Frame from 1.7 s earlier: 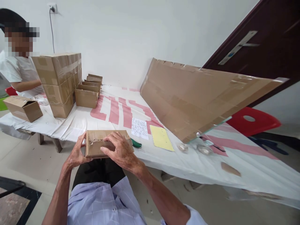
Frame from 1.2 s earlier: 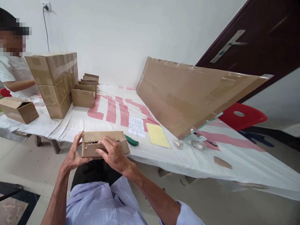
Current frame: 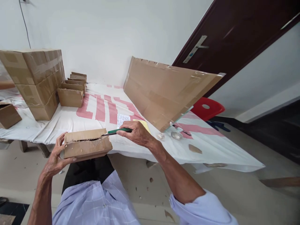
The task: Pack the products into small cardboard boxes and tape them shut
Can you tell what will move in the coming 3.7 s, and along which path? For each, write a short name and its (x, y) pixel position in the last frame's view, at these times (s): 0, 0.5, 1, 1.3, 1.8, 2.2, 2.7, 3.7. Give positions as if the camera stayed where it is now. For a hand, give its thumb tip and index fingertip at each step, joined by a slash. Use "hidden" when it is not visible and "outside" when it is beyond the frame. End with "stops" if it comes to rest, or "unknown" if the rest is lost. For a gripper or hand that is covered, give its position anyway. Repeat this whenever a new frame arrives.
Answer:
green utility knife: (117, 131) (119, 130) (116, 138) (121, 136) stops
left hand: (76, 158)/(74, 144) (75, 158)/(73, 146) (74, 157)/(72, 144) (74, 158)/(69, 136) (74, 158)/(68, 134) (74, 153)/(68, 132) (76, 150)/(70, 131) (78, 148)/(77, 133)
right hand: (117, 131)/(120, 134) (117, 130)/(124, 132) (116, 138)/(118, 138) (109, 134)/(108, 131) (106, 133)/(104, 131) (103, 152)/(105, 156) (94, 145)/(93, 145) (76, 146)/(76, 150)

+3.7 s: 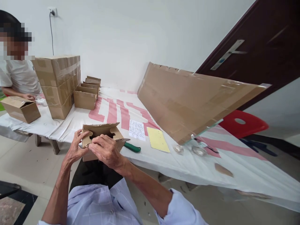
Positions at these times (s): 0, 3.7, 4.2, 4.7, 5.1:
right hand: (90, 145)/(89, 149) (183, 141)/(180, 138) (181, 139)/(177, 138) (179, 142)/(178, 138) (178, 143)/(185, 138)

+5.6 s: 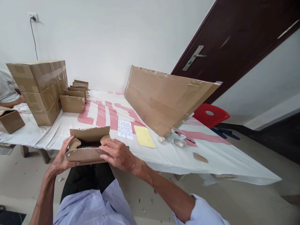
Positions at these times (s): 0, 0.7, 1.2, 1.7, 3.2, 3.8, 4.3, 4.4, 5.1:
small cardboard box with torn flaps: (89, 148) (84, 151) (78, 151) (82, 130) (87, 122) stops
cartoon-printed pouch: (87, 148) (87, 148) (85, 151) (98, 116) (81, 154) (84, 132) (87, 145) (87, 144) (92, 119)
left hand: (80, 161)/(75, 136) (80, 160)/(76, 138) (80, 160)/(74, 137) (78, 134)/(73, 115) unknown
right hand: (101, 156)/(99, 152) (97, 154)/(97, 150) (96, 148)/(98, 150) (114, 114)/(115, 121) (100, 149)/(95, 146) (99, 130)/(97, 131) (97, 141)/(98, 144) (97, 140)/(98, 144) (112, 121)/(107, 121)

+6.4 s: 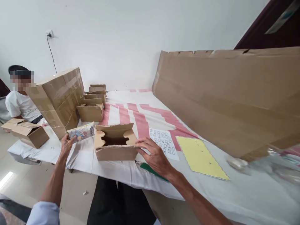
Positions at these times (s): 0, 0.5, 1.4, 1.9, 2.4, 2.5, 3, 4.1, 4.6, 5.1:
small cardboard box with torn flaps: (116, 143) (122, 134) (99, 120) (91, 118) (93, 109) (93, 108) (91, 112) stops
small taped cardboard box: (32, 134) (32, 134) (32, 134) (32, 134) (32, 134) (32, 134) (32, 134) (58, 138) (60, 139) (68, 137)
green utility knife: (151, 169) (151, 169) (151, 169) (151, 169) (152, 164) (152, 164) (151, 165) (153, 175) (154, 177) (154, 178)
cartoon-printed pouch: (81, 133) (91, 121) hidden hidden hidden hidden hidden hidden hidden hidden
left hand: (77, 135)/(73, 135) (89, 125)/(83, 122) (90, 142)/(88, 142) (98, 126)/(91, 128) (99, 117)/(95, 117) (100, 117)/(96, 116) (105, 133)/(102, 126) (61, 145)/(51, 136) (61, 148)/(55, 141) (53, 143)/(47, 140)
right hand: (137, 147)/(134, 149) (143, 154)/(141, 153) (107, 128)/(105, 127) (126, 144)/(122, 141) (153, 167)/(153, 165) (152, 166)/(153, 165) (152, 166)/(152, 166) stops

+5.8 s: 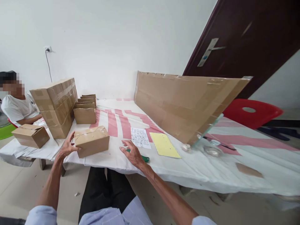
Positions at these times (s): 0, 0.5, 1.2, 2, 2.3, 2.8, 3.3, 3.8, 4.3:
small taped cardboard box: (92, 141) (102, 152) (107, 155) (108, 157) (107, 159) (107, 159) (107, 158) (117, 156) (117, 155)
green utility knife: (142, 157) (142, 157) (142, 157) hidden hidden (134, 157) (137, 142) (129, 147) (137, 151)
left hand: (81, 148)/(75, 130) (90, 163)/(82, 144) (95, 169)/(86, 153) (94, 175)/(91, 155) (94, 170)/(92, 154) (94, 171)/(91, 155) (95, 172)/(91, 154) (106, 179)/(96, 146) (104, 177)/(92, 145)
right hand: (120, 147)/(120, 142) (121, 153)/(120, 146) (125, 153)/(124, 152) (126, 154)/(123, 158) (126, 156)/(123, 160) (136, 160)/(135, 156) (142, 146)/(141, 149) (131, 150)/(133, 147) (140, 153)/(139, 151)

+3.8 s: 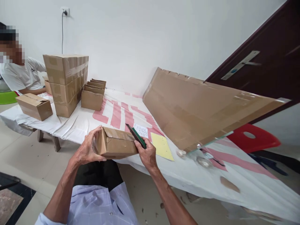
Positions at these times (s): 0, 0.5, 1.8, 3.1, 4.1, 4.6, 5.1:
small taped cardboard box: (116, 143) (115, 142) (106, 142) (104, 146) (101, 144) stops
green utility knife: (136, 136) (139, 142) (132, 148) (109, 132) (134, 142) (128, 144) (128, 144)
left hand: (106, 160)/(102, 129) (103, 157)/(97, 127) (91, 153)/(88, 133) (89, 157)/(89, 138) (87, 155)/(86, 134) (85, 151)/(85, 130) (83, 150)/(86, 129)
right hand: (135, 140)/(135, 138) (140, 145)/(138, 143) (134, 151)/(134, 151) (110, 131)/(110, 134) (136, 145)/(135, 144) (126, 135)/(122, 132) (119, 135)/(117, 138)

